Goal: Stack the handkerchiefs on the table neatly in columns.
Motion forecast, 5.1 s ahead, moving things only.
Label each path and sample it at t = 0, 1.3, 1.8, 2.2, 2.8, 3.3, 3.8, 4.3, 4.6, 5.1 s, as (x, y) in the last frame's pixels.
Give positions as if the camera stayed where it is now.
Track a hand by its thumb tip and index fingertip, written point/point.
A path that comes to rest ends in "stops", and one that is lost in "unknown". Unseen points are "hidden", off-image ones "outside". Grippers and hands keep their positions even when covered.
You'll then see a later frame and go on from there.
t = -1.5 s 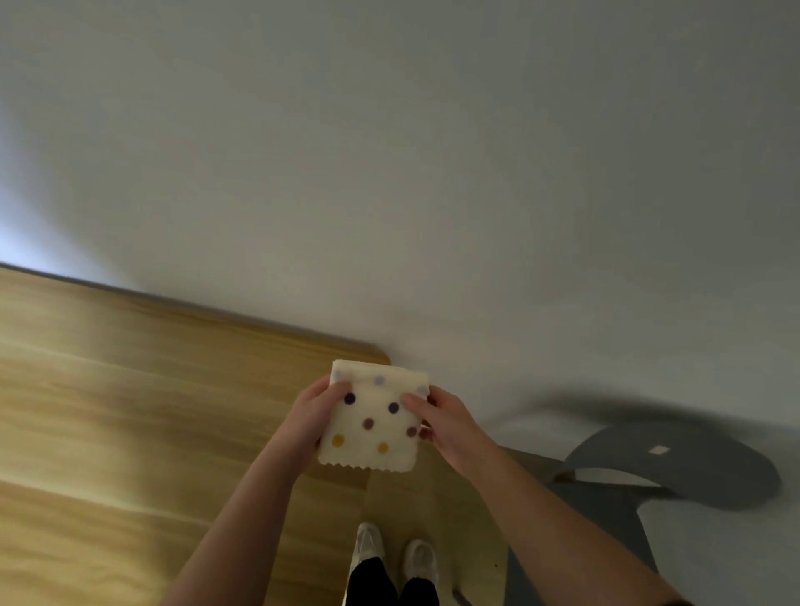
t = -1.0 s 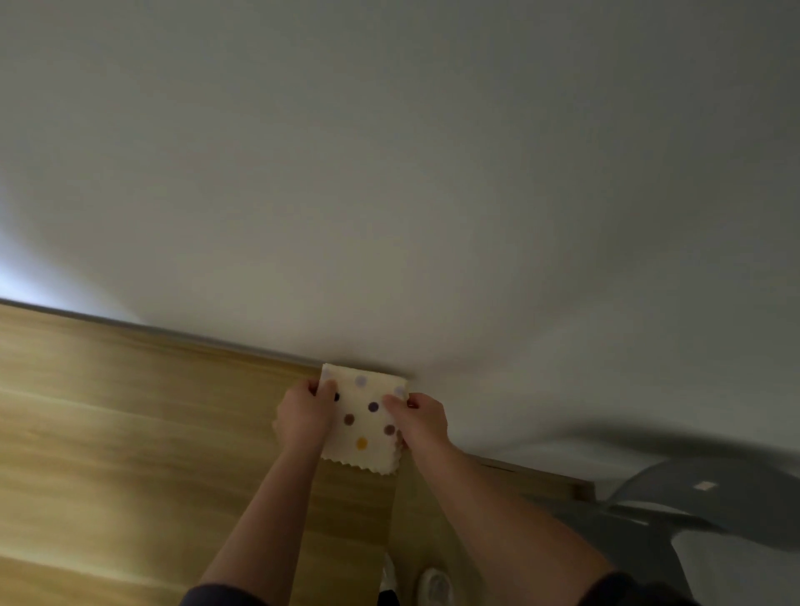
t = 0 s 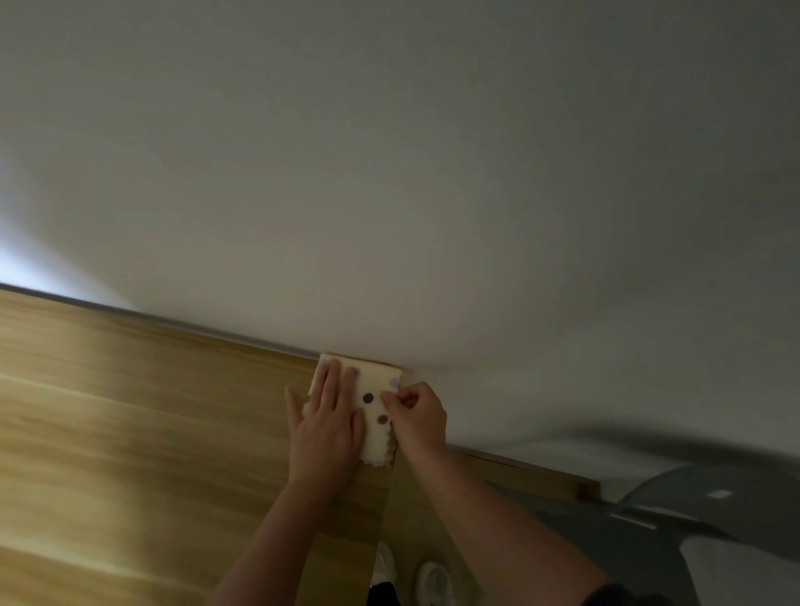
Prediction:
left hand: (356, 408)/(346, 371) outside outside outside outside unknown
right hand: (386, 390)/(397, 397) outside outside outside outside unknown

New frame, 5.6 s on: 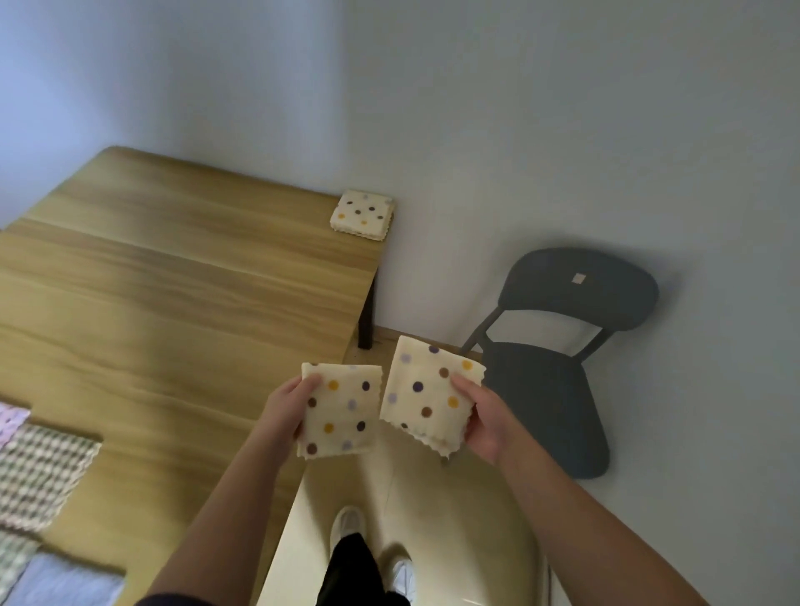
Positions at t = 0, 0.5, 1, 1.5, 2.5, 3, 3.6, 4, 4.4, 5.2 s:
cream polka-dot handkerchief: (430, 394) (444, 315) (455, 269) (443, 233) (421, 218) (382, 220) (368, 210) (368, 209) (370, 204) (364, 202)
cream polka-dot handkerchief: (340, 410) (380, 321) (406, 268) (409, 233) hidden hidden hidden hidden hidden hidden
left hand: (318, 377)/(327, 379) (365, 281)/(375, 287) (406, 224)/(418, 234) (419, 185)/(433, 195) (409, 175)/(416, 182) (369, 177)/(369, 194) (351, 177)/(352, 189) (349, 180)/(351, 190) (350, 180)/(345, 181) (359, 186)/(351, 177)
right hand: (445, 379)/(439, 377) (458, 287)/(448, 292) (469, 233)/(456, 242) (458, 199)/(449, 210) (433, 195)/(436, 200) (397, 200)/(400, 202) (381, 195)/(381, 199) (379, 196)/(379, 196) (388, 190)/(398, 191) (380, 200)/(386, 181)

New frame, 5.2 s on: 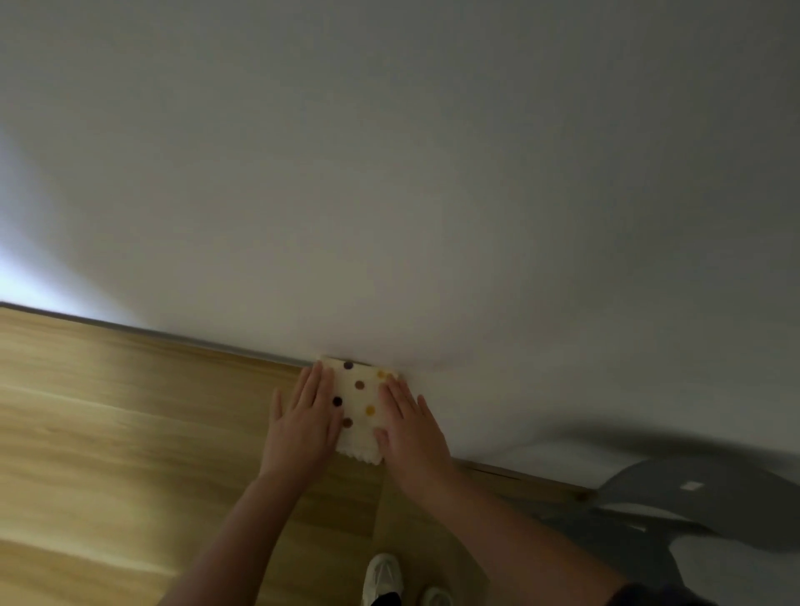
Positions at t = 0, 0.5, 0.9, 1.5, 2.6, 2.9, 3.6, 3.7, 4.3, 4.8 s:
left hand: (338, 406)/(325, 366) (400, 545)/(391, 498) outside outside outside unknown
right hand: (375, 417)/(383, 373) (470, 517)/(473, 462) outside/(492, 582) outside outside unknown

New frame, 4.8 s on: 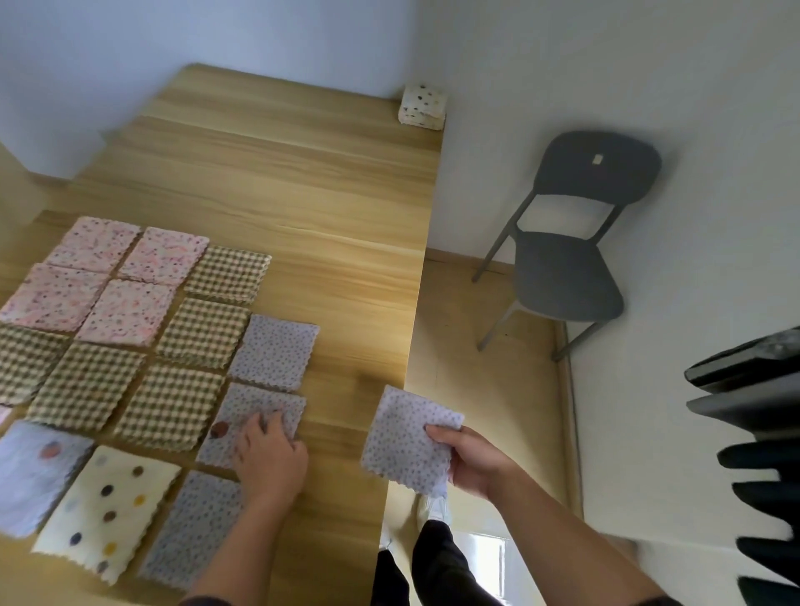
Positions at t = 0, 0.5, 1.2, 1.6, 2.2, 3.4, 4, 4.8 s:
lavender floral handkerchief: (411, 440) (442, 436) (514, 401) (560, 346) (536, 248) (509, 122) (492, 104) (430, 79)
lavender floral handkerchief with red spot: (254, 422) (330, 440) (419, 403) (463, 362) (461, 262) (462, 151) (462, 121) hidden
left hand: (290, 437)/(274, 410) (313, 426)/(279, 413) (414, 387)/(419, 379) (453, 327)/(465, 336) (451, 228)/(462, 240) (462, 118)/(471, 133) (464, 96)/(477, 108) (416, 64)/(421, 67)
right hand: (421, 431)/(411, 424) (447, 420)/(438, 432) (526, 388)/(504, 394) (570, 333)/(546, 344) (546, 239)/(528, 253) (517, 113)/(502, 126) (498, 89)/(487, 102) (443, 73)/(441, 76)

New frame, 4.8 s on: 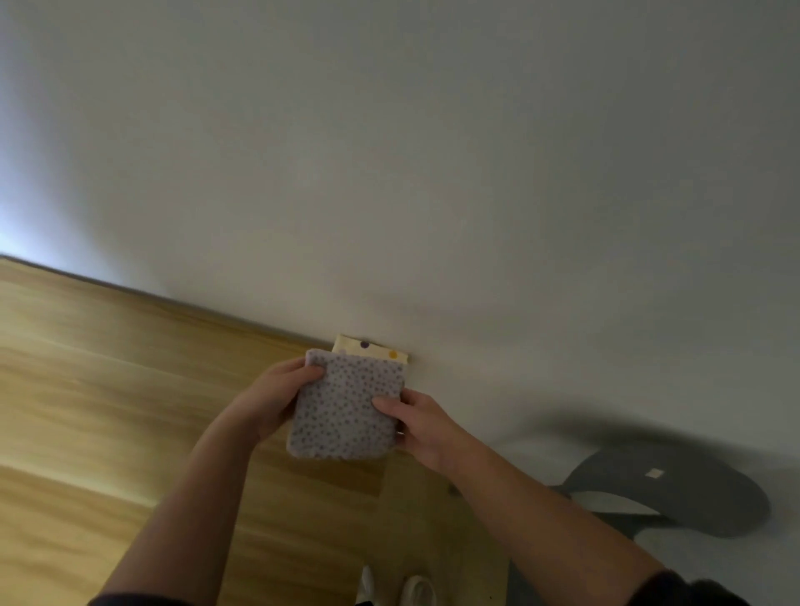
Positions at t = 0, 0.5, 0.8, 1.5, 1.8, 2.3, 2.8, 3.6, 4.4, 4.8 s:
lavender floral handkerchief: (346, 405) (275, 366) (268, 366) (273, 353) stops
left hand: (322, 370)/(335, 366) (253, 330)/(254, 332) (247, 334)/(244, 339) (269, 351)/(266, 324) (271, 355)/(263, 325) (271, 353)/(264, 322) (333, 430)/(329, 392) outside outside outside
right hand: (371, 399)/(371, 392) (293, 367)/(293, 363) (274, 360)/(287, 364) (287, 371)/(295, 328) (290, 361)/(301, 331) (309, 369)/(307, 322) (388, 426)/(403, 371) outside outside outside

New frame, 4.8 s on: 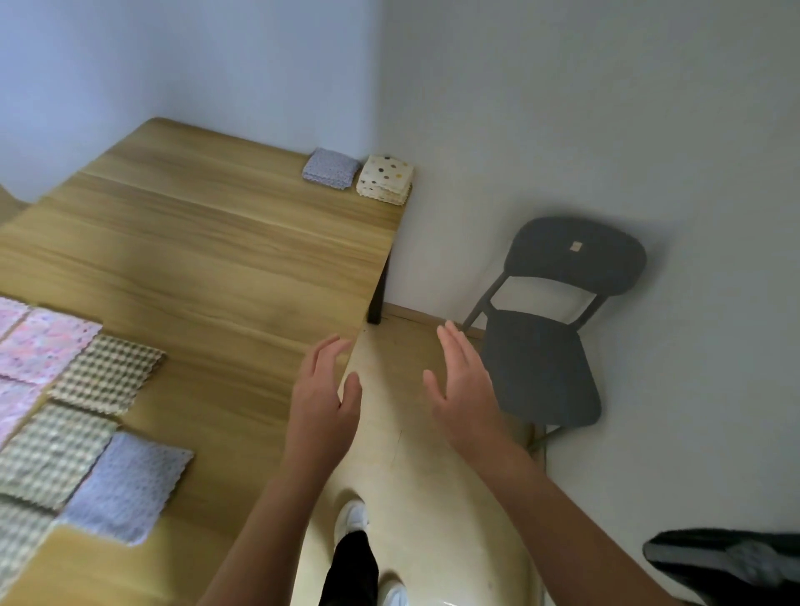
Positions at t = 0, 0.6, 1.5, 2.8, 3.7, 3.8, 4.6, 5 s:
lavender floral handkerchief: (128, 486) (128, 486) (208, 574) outside outside outside (485, 503) (491, 404)
lavender floral handkerchief with red spot: hidden outside outside outside outside outside (364, 488) (378, 375)
left hand: (351, 375)/(348, 341) (214, 510)/(213, 472) outside/(218, 577) outside outside outside (342, 475)/(356, 473) (366, 345)/(375, 348)
right hand: (428, 367)/(441, 322) (309, 483)/(316, 424) outside/(281, 570) outside outside outside (515, 502)/(489, 490) (512, 385)/(493, 382)

